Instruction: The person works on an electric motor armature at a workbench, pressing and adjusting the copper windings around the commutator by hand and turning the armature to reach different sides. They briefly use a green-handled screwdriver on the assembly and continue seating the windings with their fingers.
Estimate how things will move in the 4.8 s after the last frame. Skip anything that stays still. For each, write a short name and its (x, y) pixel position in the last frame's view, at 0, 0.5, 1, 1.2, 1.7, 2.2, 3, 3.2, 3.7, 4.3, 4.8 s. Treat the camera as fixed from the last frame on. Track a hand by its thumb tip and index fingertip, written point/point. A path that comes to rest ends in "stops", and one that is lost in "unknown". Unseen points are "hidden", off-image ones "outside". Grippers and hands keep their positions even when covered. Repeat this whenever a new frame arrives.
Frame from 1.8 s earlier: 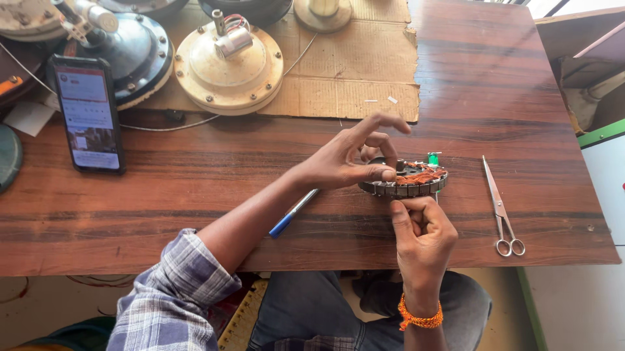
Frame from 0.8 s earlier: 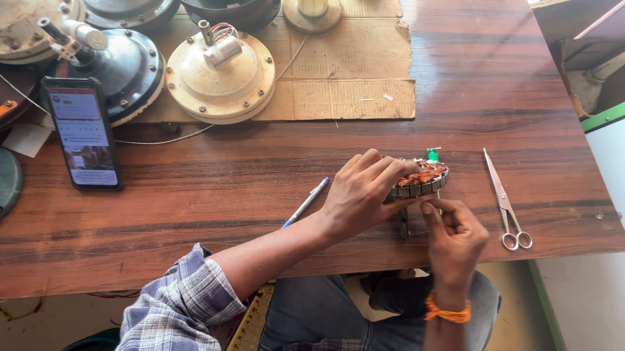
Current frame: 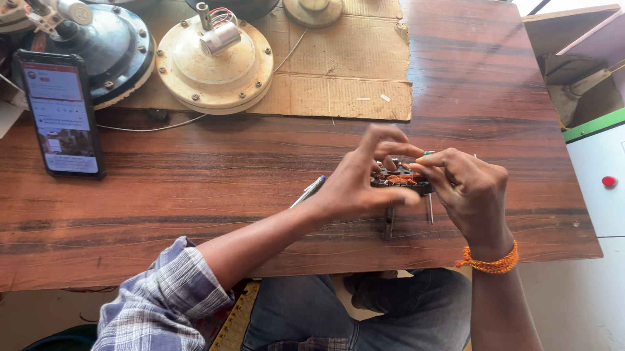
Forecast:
left hand: (413, 197)/(403, 140) (408, 170)/(389, 96) (386, 174)/(407, 105) (395, 194)/(419, 132) (400, 207)/(401, 183) (394, 201)/(396, 177) (403, 179)/(401, 106) (394, 179)/(413, 105) (393, 187)/(418, 142) (406, 207)/(407, 183) (419, 188)/(400, 127)
right hand: (417, 162)/(426, 160) (407, 155)/(419, 154) (385, 205)/(387, 210) (394, 210)/(394, 208) (449, 206)/(454, 204) (420, 167)/(424, 160) (411, 161)/(419, 159) (401, 189)/(407, 185) (394, 213)/(391, 212) (434, 201)/(439, 198) (417, 170)/(428, 166)

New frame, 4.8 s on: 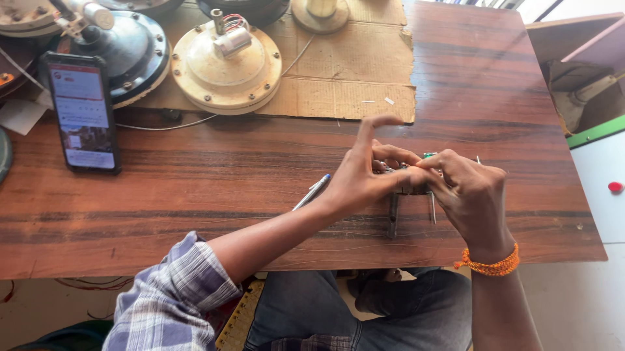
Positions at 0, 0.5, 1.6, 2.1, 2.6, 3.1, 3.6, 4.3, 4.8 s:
left hand: (416, 183)/(399, 125) (408, 171)/(393, 97) (409, 208)/(423, 163) (402, 202)/(404, 175) (401, 203)/(398, 171) (415, 174)/(401, 146) (391, 177)/(411, 119) (378, 221)/(412, 164) (383, 209)/(401, 157)
right hand: (414, 166)/(425, 162) (404, 154)/(417, 152) (432, 209)/(432, 205) (443, 180)/(447, 174) (417, 160)/(422, 156) (413, 156)/(420, 153) (394, 194)/(401, 193) (391, 205)/(392, 209) (393, 208)/(394, 212)

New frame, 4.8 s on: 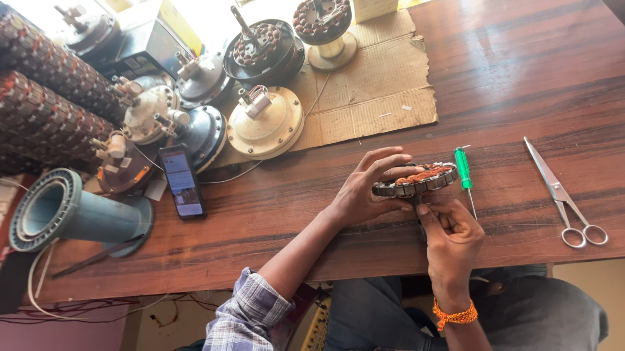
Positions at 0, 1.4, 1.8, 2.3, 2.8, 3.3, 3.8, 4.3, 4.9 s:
motor armature with copper windings: (414, 180) (410, 159) (422, 181) (420, 170) (423, 168) (418, 161) stops
left hand: (409, 209)/(407, 154) (407, 175)/(411, 141) (414, 203)/(429, 172) (412, 193)/(423, 161) (415, 192)/(428, 161) (407, 181)/(406, 152) (416, 186)/(423, 164) (419, 191)/(428, 159) (419, 194)/(425, 159)
right hand: (421, 207)/(423, 210) (470, 212)/(456, 209) (529, 213)/(513, 225) (529, 212)/(509, 223) (508, 203)/(498, 215) (501, 202)/(493, 213) (500, 201)/(493, 210) (499, 205)/(493, 215) (500, 207)/(494, 215)

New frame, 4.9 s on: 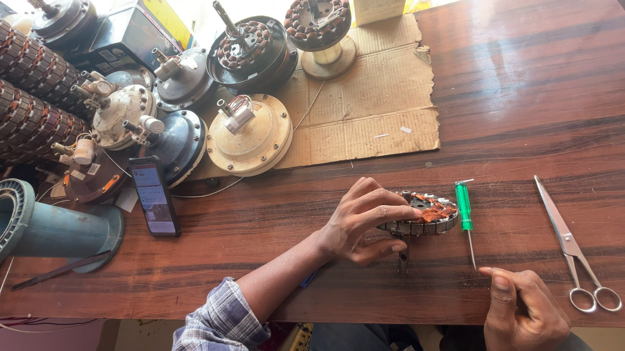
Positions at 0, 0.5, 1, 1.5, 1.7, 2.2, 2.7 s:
motor armature with copper windings: (411, 214) (410, 214) (409, 214) (409, 216) (409, 216) (418, 215) (477, 174)
left hand: (407, 251)/(416, 213) (407, 248)/(416, 214) (405, 246)/(415, 214) (407, 249)/(417, 215) (406, 248)/(418, 215) (416, 244)/(428, 214) (472, 202)/(490, 167)
right hand: (498, 266)/(490, 272) (498, 266)/(488, 275) (496, 266)/(488, 272) (496, 268)/(487, 275) (495, 268)/(486, 275) (504, 266)/(495, 270) (602, 281)/(580, 284)

